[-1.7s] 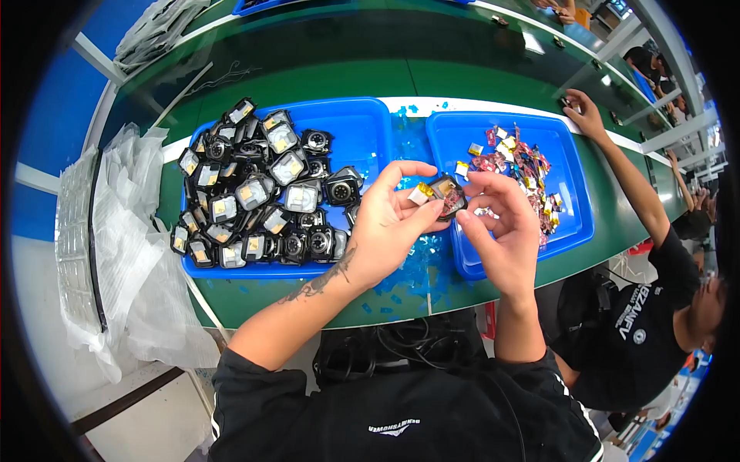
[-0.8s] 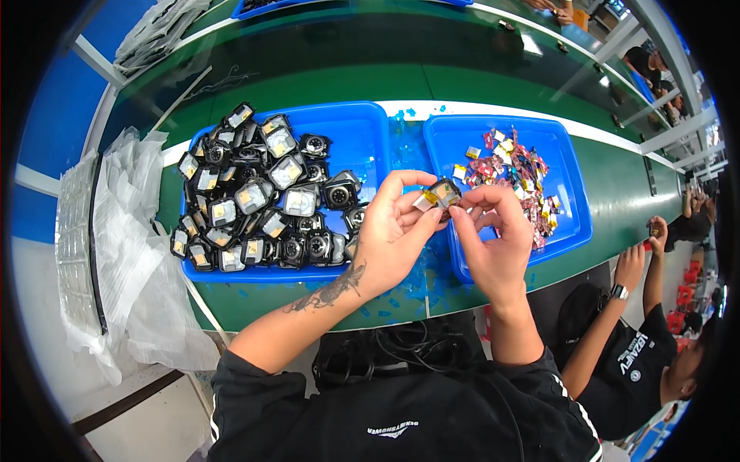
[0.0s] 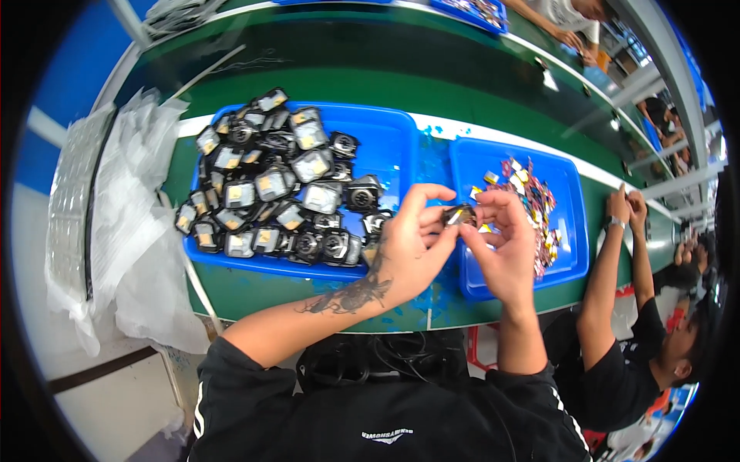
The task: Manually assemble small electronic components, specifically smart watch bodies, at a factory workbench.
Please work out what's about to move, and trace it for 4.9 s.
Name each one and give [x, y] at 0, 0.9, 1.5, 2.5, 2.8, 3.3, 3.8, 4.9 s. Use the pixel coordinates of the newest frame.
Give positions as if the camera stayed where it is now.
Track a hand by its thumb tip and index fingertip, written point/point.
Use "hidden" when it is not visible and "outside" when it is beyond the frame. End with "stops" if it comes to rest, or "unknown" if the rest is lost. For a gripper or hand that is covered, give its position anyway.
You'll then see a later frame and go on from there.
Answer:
black smartwatch body with attached board and battery: [459, 216] [574, 127] stops
black smartwatch body: hidden [301, 168] [427, 220] hidden hidden hidden [431, 209] [432, 213]
red circuit board with battery: hidden hidden hidden [518, 212] [514, 213] [522, 219] [525, 228] [471, 223]
left hand: [455, 231]/[448, 196] [436, 285]/[470, 276] [432, 193]/[447, 196] unknown
right hand: [462, 228]/[477, 196] [311, 177]/[316, 161] [456, 186]/[449, 175] [520, 221]/[525, 213] [517, 222]/[521, 216] [529, 223]/[531, 221] [530, 228]/[533, 225] [476, 235]/[471, 219]

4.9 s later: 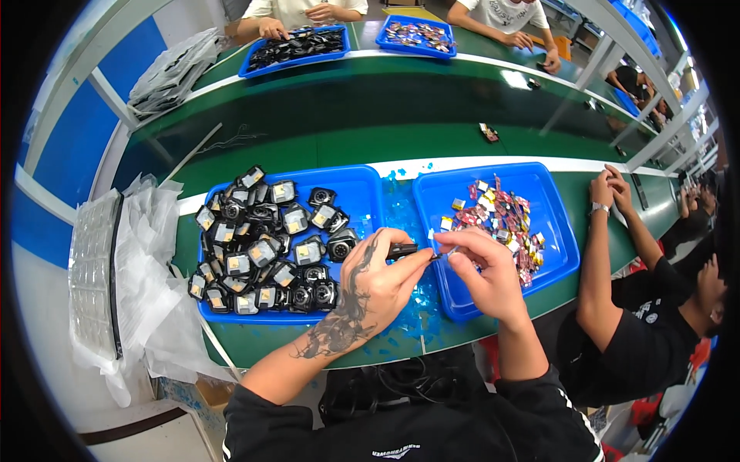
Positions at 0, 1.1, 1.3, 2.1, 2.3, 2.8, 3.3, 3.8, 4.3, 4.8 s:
black smartwatch body: [400, 249] [412, 243] [416, 240] [438, 245] [434, 246] [441, 253] [438, 245] [430, 257] [432, 257] [447, 284]
red circuit board with battery: [438, 251] [461, 263] [436, 275] [435, 268] [433, 267] [435, 275] [445, 267] [449, 268] [448, 276] [444, 273]
left hand: [421, 264]/[426, 251] [411, 248]/[416, 215] [412, 248]/[419, 223] [424, 266]/[430, 231] [423, 266]/[428, 232] [422, 266]/[430, 235] [427, 272]/[442, 249] [425, 271]/[436, 254] [428, 279]/[438, 256] [437, 284]/[444, 283]
right hand: [446, 260]/[438, 247] [472, 257]/[478, 244] [436, 266]/[435, 255] [439, 260]/[443, 253] [437, 259]/[439, 254] [445, 263]/[461, 260] [454, 272]/[454, 259] [452, 269]/[454, 259] [450, 281]/[448, 271] [459, 281]/[461, 258]

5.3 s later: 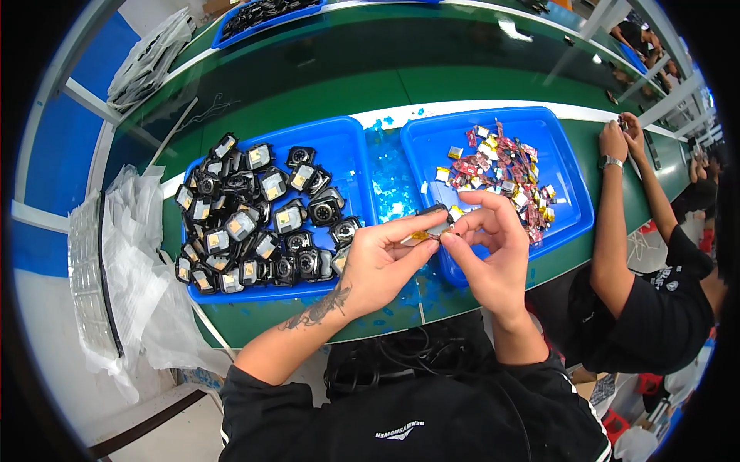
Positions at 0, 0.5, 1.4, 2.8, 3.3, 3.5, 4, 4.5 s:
black smartwatch body: [434, 222] [421, 222] [421, 73] stops
red circuit board with battery: [425, 234] [408, 227] [415, 70] stops
black smartwatch body: hidden hidden [320, 205] [376, 201] [392, 223] [387, 219] [393, 220] [394, 200]
red circuit board with battery: hidden hidden hidden [475, 219] [420, 244] [414, 239] [413, 248] [402, 240]
left hand: [434, 245]/[441, 212] [423, 239]/[415, 181] [313, 208]/[311, 193] [405, 236]/[412, 212] [420, 241]/[423, 234] [412, 235]/[415, 227] [410, 234]/[419, 236] [392, 225]/[386, 184]
right hand: [446, 237]/[461, 197] [433, 237]/[442, 191] [345, 196]/[344, 187] [488, 205]/[490, 196] [435, 231]/[439, 229] [432, 234]/[435, 232] [429, 232]/[419, 216] [421, 229]/[417, 219]

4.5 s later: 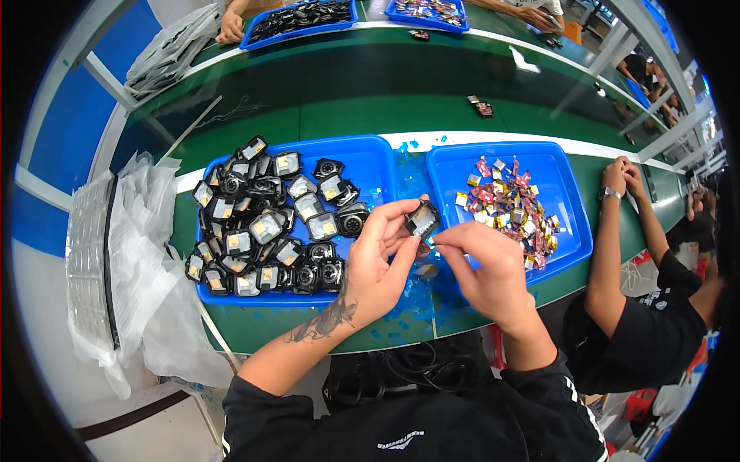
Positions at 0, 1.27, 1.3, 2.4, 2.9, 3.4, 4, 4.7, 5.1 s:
black smartwatch body: [422, 219] [446, 236] [445, 237] [430, 241] [434, 248] [430, 254] [431, 239] [421, 110] [436, 104]
red circuit board with battery: [428, 256] [439, 259] [438, 260] [451, 263] [452, 268] [443, 248] [440, 238] [417, 106] [440, 101]
left hand: [418, 242]/[416, 204] [430, 259]/[438, 221] [429, 260]/[438, 222] [429, 262]/[439, 249] [428, 268]/[440, 258] [434, 263]/[440, 254] [430, 257]/[426, 207] [451, 286]/[454, 271] [451, 300]/[467, 295]
right hand: [445, 248]/[444, 238] [445, 243]/[464, 242] [446, 242]/[467, 241] [475, 252]/[475, 232] [466, 268]/[466, 259] [451, 262]/[454, 253] [444, 249]/[466, 219] [413, 118]/[426, 99] [352, 143]/[351, 138]

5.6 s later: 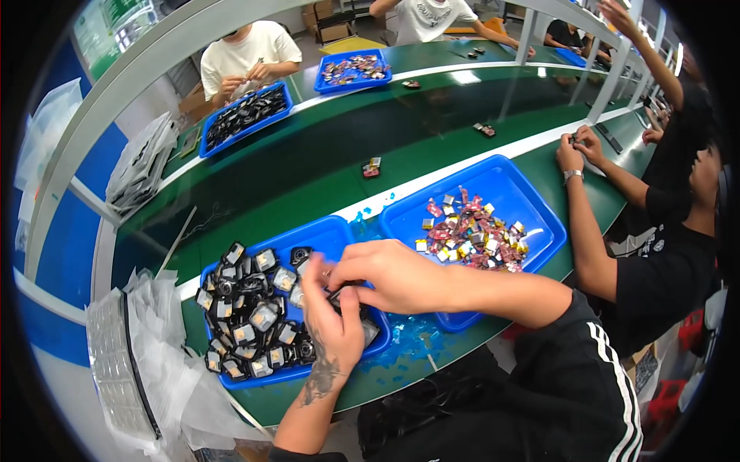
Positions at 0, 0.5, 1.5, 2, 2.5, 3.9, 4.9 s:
black smartwatch body: [340, 295] [367, 292] [355, 283] [356, 287] [367, 291] [400, 277] [388, 292]
red circuit board with battery: hidden hidden [475, 224] [475, 229] [482, 242] [444, 282] [422, 293]
left hand: [349, 288]/[319, 258] [359, 283]/[374, 277] [391, 298]/[388, 282] [397, 304]/[391, 287] [414, 312]/[403, 289] [435, 285]/[431, 280] [419, 302]/[416, 296]
right hand: [352, 294]/[332, 283] [478, 215]/[480, 207] [479, 225]/[485, 220] [481, 220]/[483, 218] [488, 232]/[493, 224] [464, 276]/[457, 255] [424, 288]/[426, 281]

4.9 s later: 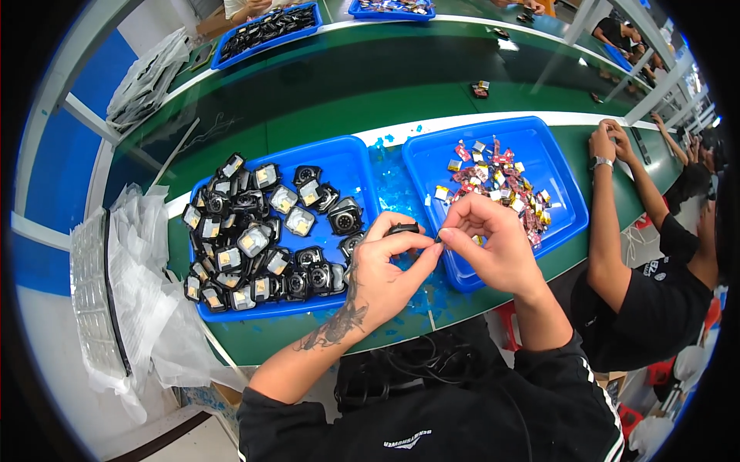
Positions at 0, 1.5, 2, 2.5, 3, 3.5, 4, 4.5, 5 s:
black smartwatch body: [402, 234] [409, 219] [422, 216] [421, 220] [408, 208] [418, 224] [418, 229] [420, 243] [424, 241]
red circuit board with battery: [441, 243] [414, 238] [421, 252] [419, 260] [406, 248] [433, 250] [433, 252] [436, 263] [442, 259]
left hand: [436, 253]/[433, 245] [402, 229]/[405, 200] [412, 241]/[418, 205] [410, 243]/[416, 214] [390, 218]/[399, 193] [408, 253]/[429, 227] [417, 256]/[428, 236] [415, 261]/[426, 244] [419, 265]/[431, 249]
right hand: [445, 238]/[448, 231] [423, 232]/[426, 221] [430, 235]/[431, 226] [425, 233]/[431, 227] [416, 257]/[435, 236] [452, 245]/[443, 235] [460, 242]/[456, 237] [452, 254]/[450, 257] [453, 256]/[453, 255]

